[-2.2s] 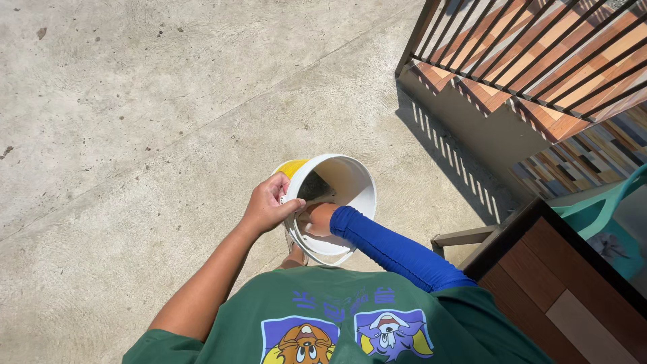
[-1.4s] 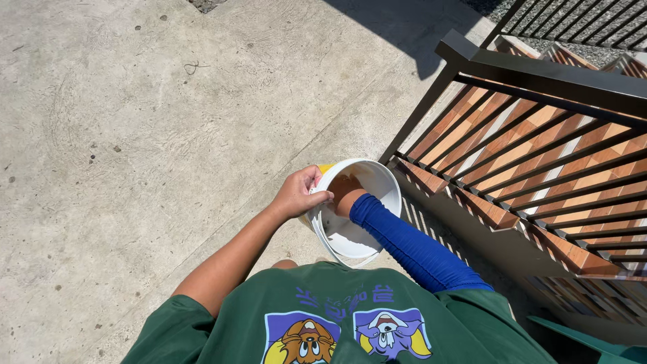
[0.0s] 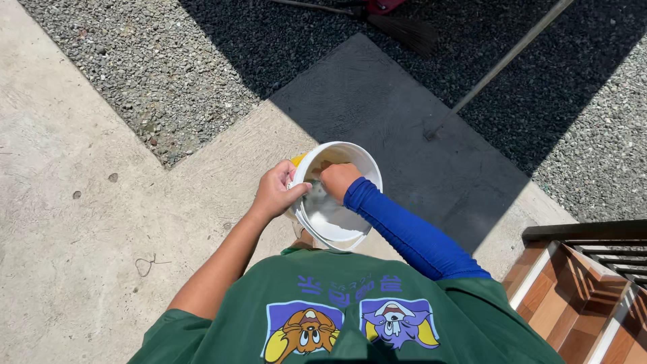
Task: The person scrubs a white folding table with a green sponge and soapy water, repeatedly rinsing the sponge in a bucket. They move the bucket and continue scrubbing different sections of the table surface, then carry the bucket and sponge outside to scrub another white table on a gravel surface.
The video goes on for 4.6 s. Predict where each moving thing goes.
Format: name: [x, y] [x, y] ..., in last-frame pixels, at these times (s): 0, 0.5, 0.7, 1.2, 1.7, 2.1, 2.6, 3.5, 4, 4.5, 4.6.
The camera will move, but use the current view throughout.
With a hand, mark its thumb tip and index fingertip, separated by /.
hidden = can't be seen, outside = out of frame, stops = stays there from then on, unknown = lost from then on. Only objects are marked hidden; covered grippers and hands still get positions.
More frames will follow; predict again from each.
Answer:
white plastic bucket with yellow label: [335, 192] outside outside outside outside outside outside outside outside outside outside
green scouring sponge: hidden [323, 36] outside outside outside outside outside outside outside outside outside
left hand: [310, 187]/[297, 181] [320, 15]/[308, 12] outside outside outside outside outside outside outside outside outside
right hand: [327, 185]/[325, 180] [325, 50]/[327, 47] outside outside outside outside outside outside outside outside outside

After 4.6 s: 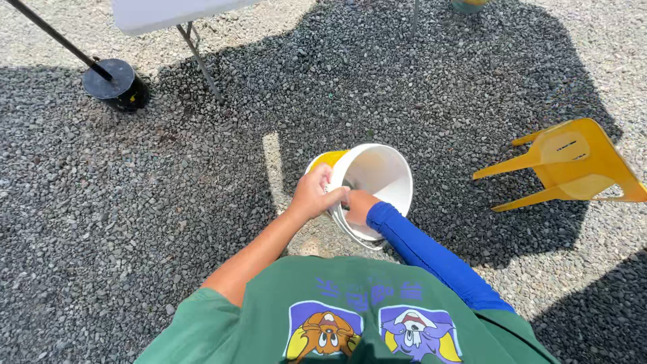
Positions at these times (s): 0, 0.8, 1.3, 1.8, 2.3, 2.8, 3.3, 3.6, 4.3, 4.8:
white plastic bucket with yellow label: [364, 191] outside outside outside stops
green scouring sponge: [346, 200] [392, 8] outside outside outside outside outside outside outside outside
left hand: [346, 192]/[332, 183] outside outside outside outside outside outside outside outside outside
right hand: [341, 212]/[335, 199] [386, 10]/[386, 4] outside outside outside outside outside outside outside outside

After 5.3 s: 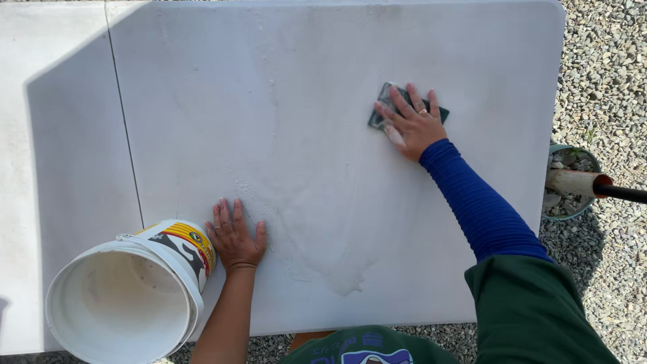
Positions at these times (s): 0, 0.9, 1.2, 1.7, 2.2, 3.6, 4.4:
white plastic bucket with yellow label: [133, 291] [133, 291] [124, 264] [214, 254] [204, 249] [158, 267] [158, 267]
green scouring sponge: [407, 111] [468, 206] [406, 263] [458, 232] [458, 236] [471, 102] [471, 150]
left hand: [261, 222]/[237, 201] [221, 306]/[226, 278] [118, 304]/[119, 288] [228, 269]/[209, 282] [239, 259]/[220, 279] [372, 177]/[343, 157] [372, 180]/[342, 157]
right hand: [380, 128]/[367, 102] [439, 201]/[457, 173] [388, 271]/[379, 250] [440, 242]/[437, 219] [433, 253]/[431, 229] [438, 116]/[455, 78] [444, 167]/[466, 130]

